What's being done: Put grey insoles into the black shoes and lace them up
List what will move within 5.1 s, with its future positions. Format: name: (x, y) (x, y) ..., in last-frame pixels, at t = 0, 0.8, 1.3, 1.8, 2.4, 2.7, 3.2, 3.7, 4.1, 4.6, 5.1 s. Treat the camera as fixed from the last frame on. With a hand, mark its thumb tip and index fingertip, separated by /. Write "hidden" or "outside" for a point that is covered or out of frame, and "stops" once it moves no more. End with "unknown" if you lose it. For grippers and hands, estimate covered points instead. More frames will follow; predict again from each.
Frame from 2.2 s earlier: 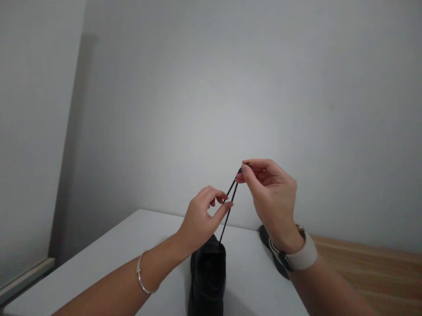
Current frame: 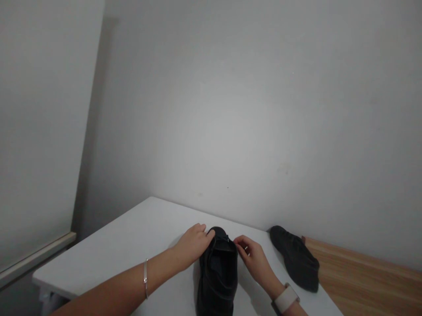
black shoelace: (224, 240) (225, 240) (226, 239) (225, 240) (225, 239) (224, 239) (220, 239) (221, 240) (222, 239) (228, 227) (221, 241)
left hand: (207, 239)/(209, 241) (207, 238)/(211, 245) (206, 240)/(211, 243) (205, 240)/(211, 243) (205, 240)/(211, 243) (206, 240)/(213, 244) (205, 240)/(213, 241) (217, 241)/(215, 241) (220, 238)/(223, 238) (220, 169)/(218, 170) (219, 242)/(208, 249)
right hand: (234, 243)/(232, 247) (237, 245)/(234, 249) (236, 243)/(234, 249) (239, 244)/(235, 249) (237, 244)/(233, 250) (235, 244)/(231, 249) (231, 240)/(226, 242) (231, 240)/(227, 245) (231, 238)/(226, 238) (273, 185)/(275, 187) (231, 239)/(236, 242)

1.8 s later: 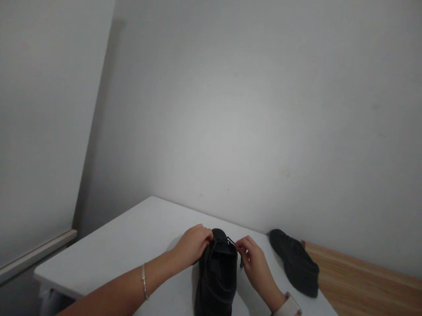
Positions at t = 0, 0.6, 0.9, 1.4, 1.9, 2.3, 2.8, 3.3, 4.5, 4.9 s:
black shoelace: (226, 242) (226, 241) (225, 241) (221, 242) (221, 242) (223, 241) (230, 229) (222, 243) (221, 246) (240, 232)
left hand: (206, 242)/(212, 245) (206, 241)/(212, 245) (207, 242)/(213, 246) (206, 241)/(213, 243) (218, 243)/(216, 243) (221, 240)/(224, 240) (223, 171)/(221, 172) (220, 244)/(209, 251) (218, 242)/(210, 250) (256, 236)/(254, 234)
right hand: (240, 247)/(236, 252) (237, 247)/(233, 252) (236, 247)/(231, 251) (232, 243)/(227, 245) (232, 243)/(227, 248) (232, 240)/(226, 240) (276, 188)/(277, 191) (232, 241)/(236, 245) (241, 250)/(244, 255) (256, 200)/(249, 201)

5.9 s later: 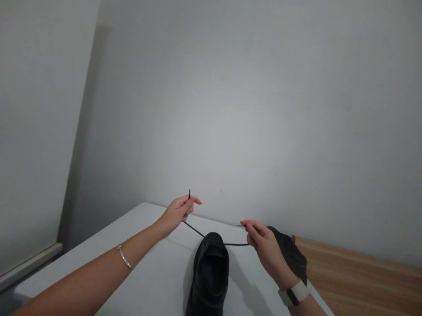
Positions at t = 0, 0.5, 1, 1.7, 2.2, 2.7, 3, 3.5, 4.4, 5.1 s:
black shoelace: (218, 241) (215, 245) (215, 248) (218, 246) (220, 247) (218, 246) (222, 233) (217, 246) (214, 246) (223, 236)
left hand: (198, 198)/(200, 205) (199, 239)/(201, 243) (201, 246)/(202, 248) (203, 246)/(206, 249) (212, 249)/(213, 245) (207, 250)/(211, 254) (218, 211)/(219, 214) (208, 241)/(200, 247) (212, 238)/(206, 249) (224, 231)/(221, 244)
right hand: (247, 224)/(241, 224) (230, 253)/(231, 257) (230, 255)/(231, 258) (230, 254)/(230, 258) (228, 250)/(222, 246) (226, 249)/(221, 254) (237, 216)/(234, 220) (231, 244)/(235, 251) (229, 247)/(232, 258) (232, 236)/(225, 244)

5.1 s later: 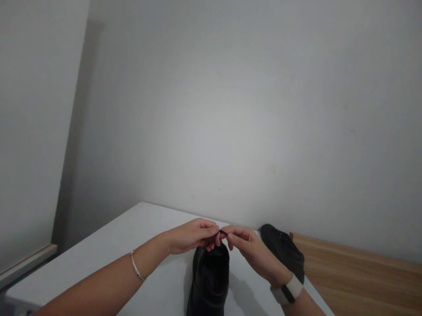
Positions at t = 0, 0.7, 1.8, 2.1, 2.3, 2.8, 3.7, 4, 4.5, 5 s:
black shoelace: (220, 234) (220, 245) (218, 251) (219, 248) (224, 245) (219, 240) (216, 245) (216, 245) (223, 245) (224, 248)
left hand: (221, 229)/(219, 243) (200, 233)/(198, 235) (206, 252)/(212, 256) (203, 252)/(210, 254) (210, 243)/(215, 246) (220, 232)/(225, 228) (223, 248)/(221, 254) (224, 247)/(224, 250) (224, 246)/(226, 248) (219, 252)/(223, 251)
right hand: (229, 234)/(223, 243) (241, 244)/(240, 245) (227, 259)/(220, 257) (227, 250)/(223, 252) (229, 234)/(227, 238) (218, 235)/(216, 234) (213, 232)/(212, 233) (212, 235)/(210, 235) (227, 246)/(225, 250) (229, 251)/(226, 253)

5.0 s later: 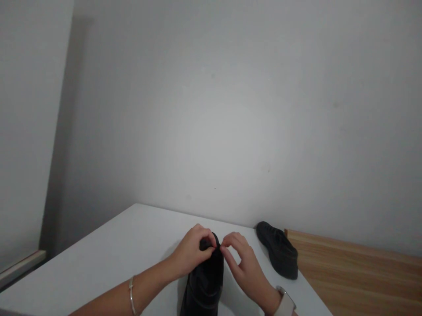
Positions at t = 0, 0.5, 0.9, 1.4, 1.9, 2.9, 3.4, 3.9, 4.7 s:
black leather shoe: (204, 277) (204, 275) (204, 277) (203, 275) (201, 278) (200, 277) (199, 277) (199, 279) (232, 257)
black shoelace: (218, 246) (217, 241) (216, 242) (217, 240) (215, 241) (216, 245) (216, 244) (213, 243) (232, 228)
left hand: (213, 250)/(217, 249) (217, 251)/(217, 251) (213, 249)/(213, 255) (217, 243)/(216, 240) (219, 245)/(219, 249) (210, 248)/(218, 249) (212, 243)/(217, 246) (208, 248)/(211, 242) (195, 228)/(195, 230)
right hand: (222, 249)/(220, 251) (214, 245)/(209, 247) (216, 240)/(216, 245) (221, 239)/(222, 242) (216, 241)/(216, 237) (216, 240)/(211, 243) (215, 243)/(213, 245) (218, 243)/(216, 243) (242, 265)/(237, 263)

